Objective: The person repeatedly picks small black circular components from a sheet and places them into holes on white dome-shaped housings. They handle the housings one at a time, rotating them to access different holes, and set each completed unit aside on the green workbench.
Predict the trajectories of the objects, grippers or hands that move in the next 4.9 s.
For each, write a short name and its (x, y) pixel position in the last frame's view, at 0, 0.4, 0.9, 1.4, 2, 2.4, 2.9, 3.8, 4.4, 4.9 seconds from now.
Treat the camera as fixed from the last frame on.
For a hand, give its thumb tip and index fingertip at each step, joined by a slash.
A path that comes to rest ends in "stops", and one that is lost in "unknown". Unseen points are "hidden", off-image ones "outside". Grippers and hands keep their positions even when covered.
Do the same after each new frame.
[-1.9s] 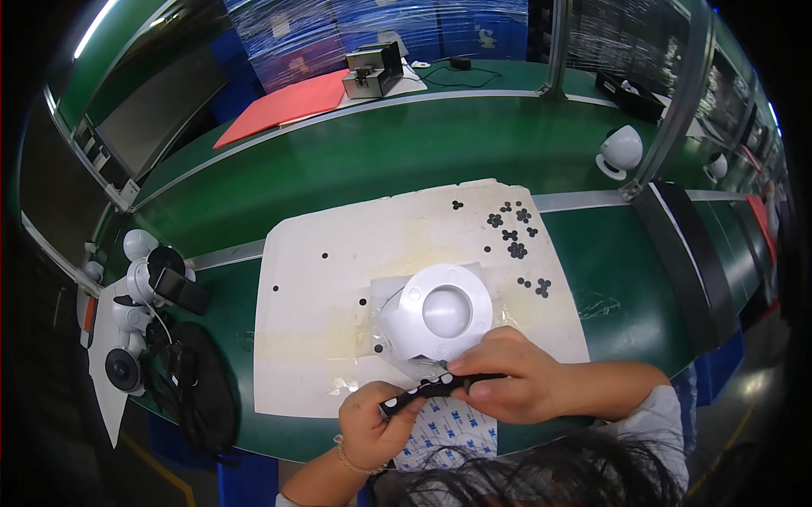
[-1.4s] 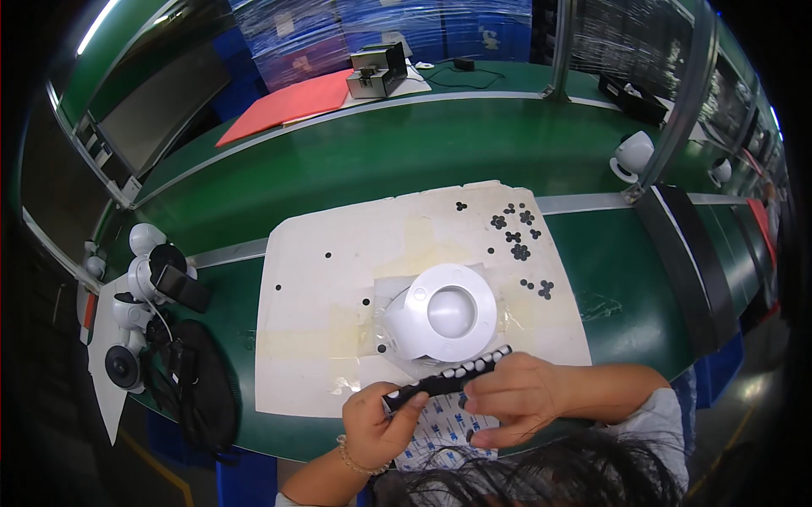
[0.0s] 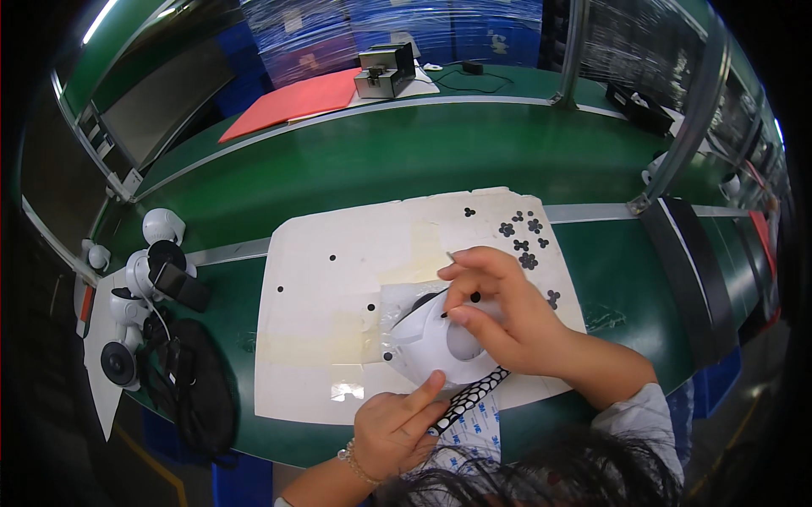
white dome-shaped housing: (444, 337) (437, 342) (447, 335) (446, 334) (447, 336) (450, 335) (455, 333) (458, 333) (468, 307) (537, 150)
black strip of adhesive pads: (469, 398) (469, 402) (466, 401) (465, 401) (464, 400) (470, 395) (473, 392) (471, 392) (478, 401) (489, 405)
small black round pad: (475, 297) (475, 297) (475, 297) (475, 297) (475, 297) (475, 297) (475, 297) (475, 297) (488, 249) hidden
small black round pad: (444, 314) (439, 326) (439, 319) (439, 319) (439, 319) (439, 319) (439, 319) (439, 319) (461, 272) hidden
small black round pad: hidden hidden (474, 360) (470, 366) (467, 372) (465, 370) (465, 370) (465, 370) (501, 326) hidden
left hand: (433, 428)/(441, 402) (435, 430)/(443, 404) (430, 422)/(442, 401) (428, 420)/(441, 402) (429, 419)/(441, 401) (429, 419)/(441, 401) (434, 418)/(438, 402) (434, 417)/(435, 403) (437, 429)/(444, 409) (445, 432)/(464, 411)
right hand: (462, 316)/(455, 259) (455, 325)/(440, 272) (486, 365)/(478, 351) unknown

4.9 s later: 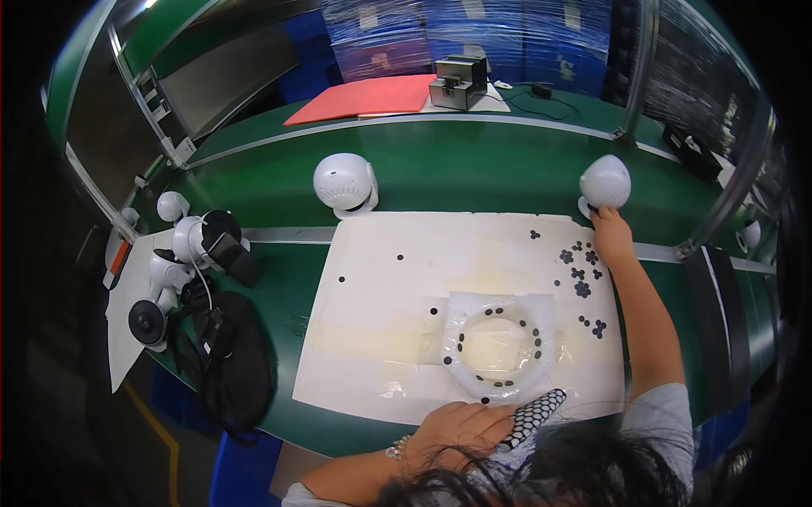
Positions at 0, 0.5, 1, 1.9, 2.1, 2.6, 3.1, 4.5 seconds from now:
white dome-shaped housing: (605, 185) (709, 224) stops
white dome-shaped housing: (345, 184) (345, 184) (457, 182) (517, 336) (517, 336) (517, 336) (517, 336) (512, 351)
black strip of adhesive pads: (530, 418) hidden hidden (498, 415) (493, 418) (494, 421) (496, 424) (524, 410)
left hand: (483, 440)/(507, 421) (497, 446)/(512, 428) (493, 439)/(513, 419) (489, 423)/(477, 410) (490, 427)/(475, 416) (493, 426)/(486, 418) (490, 429)/(495, 417) (484, 431)/(489, 417)
right hand: (598, 226)/(595, 220) (355, 247)/(358, 227) (468, 178)/(474, 170) (523, 420)/(525, 395) (528, 422)/(524, 407) (519, 435)/(511, 422) (515, 441)/(505, 429) (528, 335)/(531, 286)

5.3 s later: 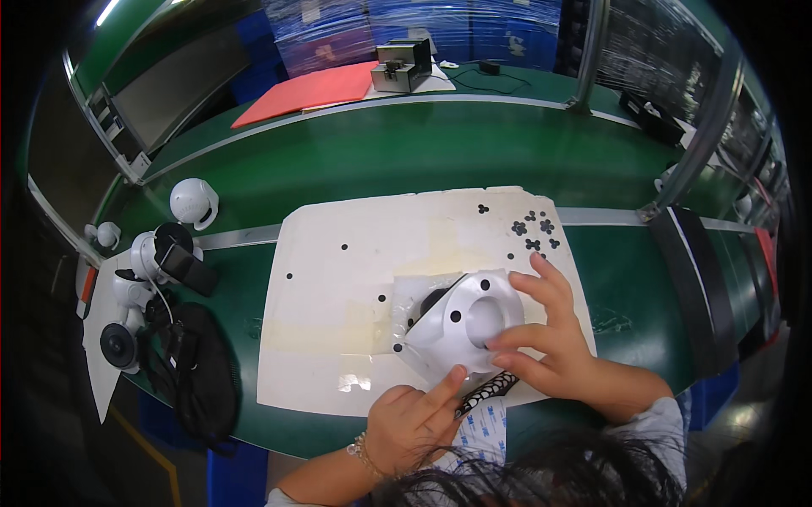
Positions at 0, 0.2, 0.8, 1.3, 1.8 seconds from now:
black strip of adhesive pads: (487, 390) (485, 393) (484, 393) (486, 390) (472, 400)
small black round pad: (486, 347) (494, 363) (488, 362) stops
right hand: (500, 357)/(491, 340) (499, 365)/(498, 363) (496, 365)/(492, 362) (507, 371)/(502, 348) (481, 423)/(483, 417)

